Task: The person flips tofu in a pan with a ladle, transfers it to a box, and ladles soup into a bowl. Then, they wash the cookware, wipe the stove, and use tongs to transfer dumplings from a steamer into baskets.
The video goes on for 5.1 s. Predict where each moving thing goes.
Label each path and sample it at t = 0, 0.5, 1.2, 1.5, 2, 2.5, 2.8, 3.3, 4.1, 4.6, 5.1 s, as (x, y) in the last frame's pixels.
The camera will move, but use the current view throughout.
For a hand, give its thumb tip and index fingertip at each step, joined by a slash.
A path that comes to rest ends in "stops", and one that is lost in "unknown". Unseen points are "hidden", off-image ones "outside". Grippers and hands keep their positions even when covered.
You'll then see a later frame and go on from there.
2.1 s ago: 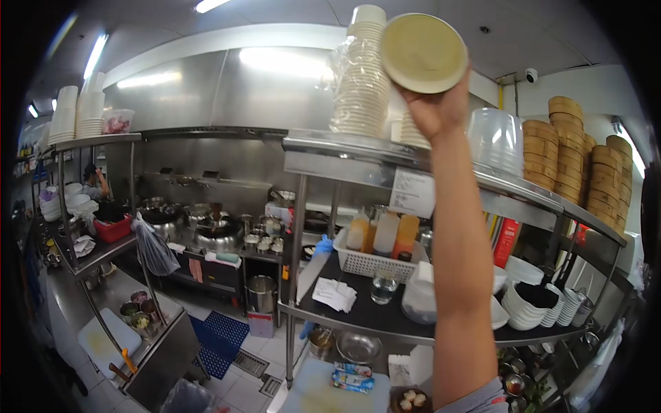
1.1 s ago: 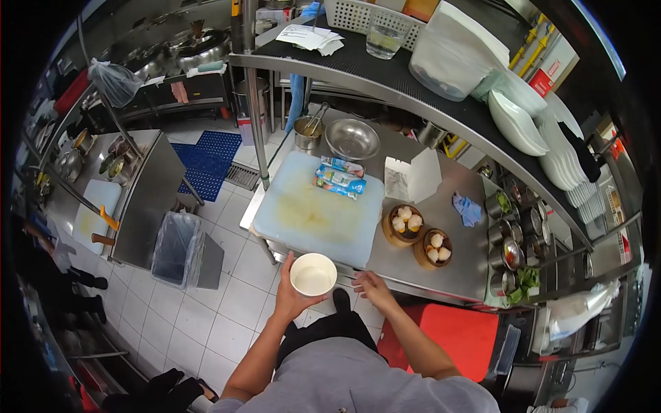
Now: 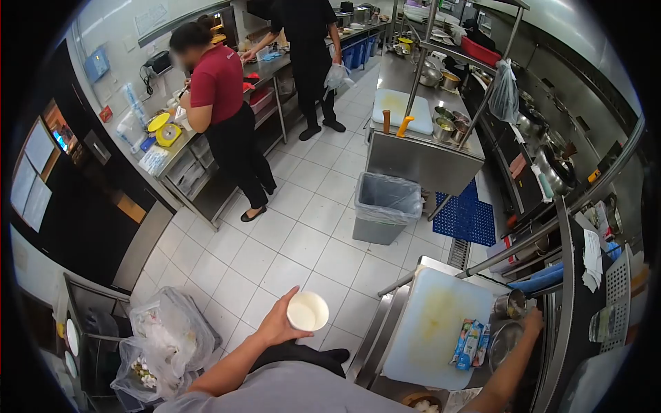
white paper bowl: (308, 312) (349, 315) (373, 398) (379, 398) (389, 402) stops
metal tongs: hidden (520, 349) outside outside outside outside outside outside outside outside outside
left hand: (311, 336)/(296, 289) (345, 346)/(364, 295) (355, 412)/(396, 399) outside/(400, 402) outside outside outside (378, 412)/(398, 412) outside outside outside
right hand: (530, 314)/(532, 311) (508, 362)/(507, 367) outside outside outside outside outside outside outside outside outside

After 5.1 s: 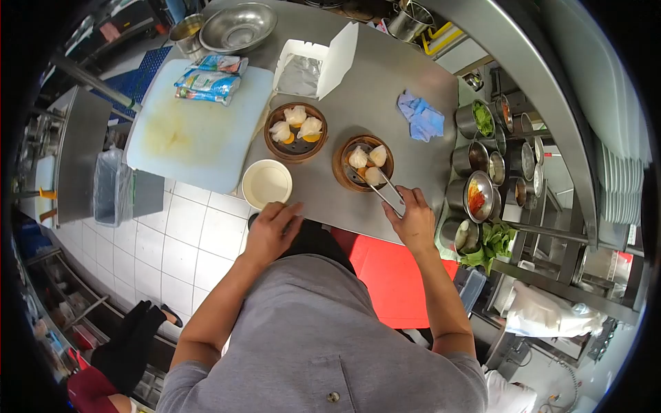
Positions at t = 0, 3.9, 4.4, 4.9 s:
left hand: (299, 220)/(300, 205) (394, 315)/(388, 309) (483, 287)/(478, 284) (403, 327)/(399, 327)
right hand: (389, 205)/(400, 189) (535, 404)/(536, 401) (594, 364)/(595, 364) (607, 351)/(606, 352)

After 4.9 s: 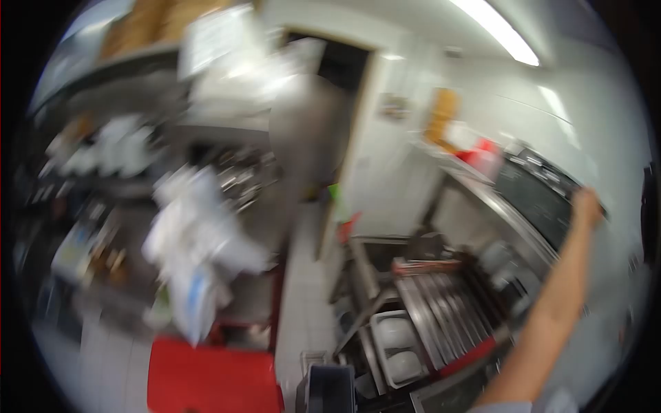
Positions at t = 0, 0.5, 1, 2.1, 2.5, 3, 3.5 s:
metal spoon: hidden hidden outside (46, 321) (54, 314) (65, 304) (78, 295)
left hand: (195, 411)/(194, 412) outside outside unknown
right hand: (583, 186)/(587, 190) (591, 168)/(588, 165) outside (43, 319)/(48, 324) (68, 308)/(73, 312) unknown

